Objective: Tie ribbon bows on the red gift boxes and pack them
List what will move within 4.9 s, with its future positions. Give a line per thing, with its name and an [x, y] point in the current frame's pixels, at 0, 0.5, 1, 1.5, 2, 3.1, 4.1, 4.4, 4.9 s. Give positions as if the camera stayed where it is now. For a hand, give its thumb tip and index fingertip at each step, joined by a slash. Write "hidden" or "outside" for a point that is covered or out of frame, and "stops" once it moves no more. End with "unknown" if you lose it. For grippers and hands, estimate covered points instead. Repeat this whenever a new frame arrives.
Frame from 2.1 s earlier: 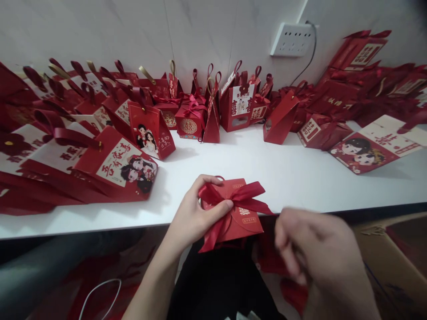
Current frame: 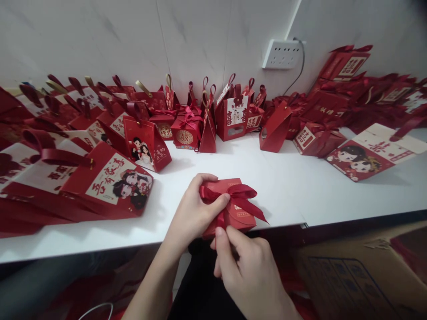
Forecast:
red gift box with gold lettering and ribbon bow: [228, 208] [228, 208] [231, 208] [230, 210] [227, 211] [230, 214] [234, 212] stops
left hand: [227, 192]/[218, 182] [226, 194]/[219, 183] [228, 194]/[219, 184] [228, 193]/[219, 186] [214, 183]/[206, 191] [201, 195]/[198, 213] [244, 236]/[254, 242] [246, 243]/[255, 247] [246, 242]/[255, 248]
right hand: [213, 235]/[214, 261] [200, 257]/[200, 293] [252, 207]/[264, 231] [250, 237]/[265, 266] [228, 166]/[254, 182] [248, 197]/[253, 208] [240, 245]/[256, 183] [241, 247]/[257, 186] [241, 246]/[256, 187]

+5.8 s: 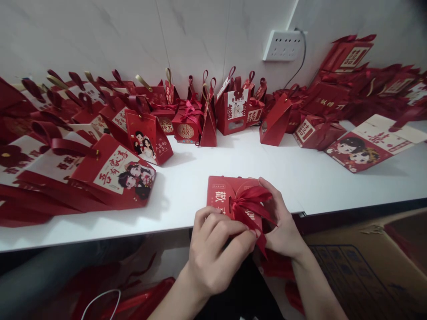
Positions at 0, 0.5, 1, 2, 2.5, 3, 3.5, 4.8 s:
red gift box with gold lettering and ribbon bow: [236, 204] [236, 205] [236, 206] [248, 218] [338, 188] outside hidden hidden
left hand: [249, 232]/[254, 235] [247, 232]/[255, 237] [250, 233]/[254, 239] [221, 211]/[223, 217] [279, 227]/[269, 197] outside/[371, 236] unknown
right hand: [242, 238]/[260, 180] [243, 238]/[261, 182] [243, 237]/[262, 182] [255, 252]/[270, 184] outside/[336, 176] outside/[404, 274] outside unknown

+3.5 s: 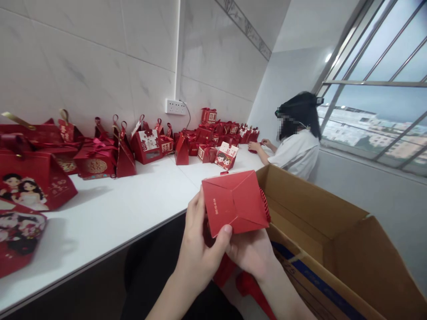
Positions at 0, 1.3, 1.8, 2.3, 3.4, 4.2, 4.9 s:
red gift box with gold lettering and ribbon bow: [236, 204] [269, 207] [266, 193] [286, 207] [341, 213] [318, 208] [293, 202]
left hand: [225, 223]/[213, 187] [246, 194]/[246, 194] [271, 205]/[274, 222] [290, 215]/[298, 227] [274, 222]/[273, 220] [264, 192]/[272, 190] [299, 210]/[306, 214]
right hand: [246, 203]/[228, 204] [260, 242]/[315, 201] unknown

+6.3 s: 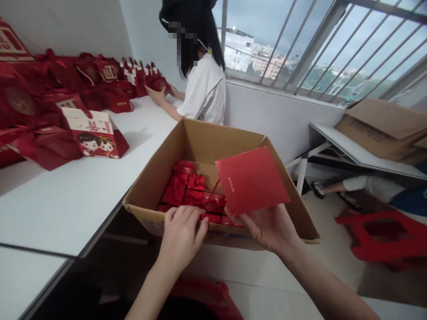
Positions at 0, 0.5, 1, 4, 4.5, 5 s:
red gift box with gold lettering and ribbon bow: [252, 181] [250, 193] [248, 191] hidden hidden hidden
right hand: [266, 182]/[238, 185] [265, 187]/[243, 194] [260, 201]/[252, 180] outside unknown

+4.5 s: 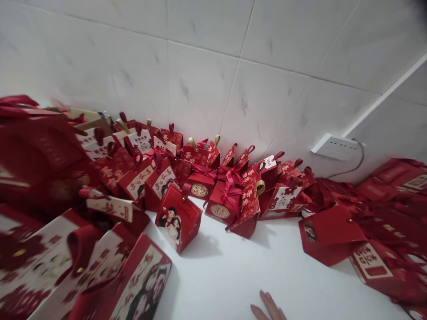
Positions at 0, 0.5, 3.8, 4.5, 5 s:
red gift box with cream labels and bow: [39, 156] [39, 156] [231, 311] outside outside
shiny red gift box with bow and cord handle: hidden hidden outside [241, 307] outside

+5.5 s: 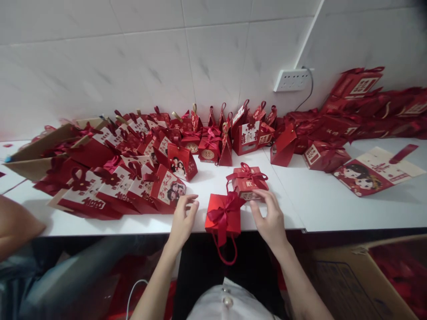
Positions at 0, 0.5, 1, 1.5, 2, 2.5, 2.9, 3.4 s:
left hand: [196, 202]/[197, 198] [212, 207]/[210, 200] [216, 215]/[211, 214] [216, 211]/[212, 213] [211, 202]/[210, 198] [202, 195]/[204, 196] [206, 201]/[209, 199] [212, 260]/[215, 258]
right hand: [252, 201]/[253, 190] [236, 203]/[237, 196] [231, 204]/[228, 194] [232, 204]/[231, 194] unknown

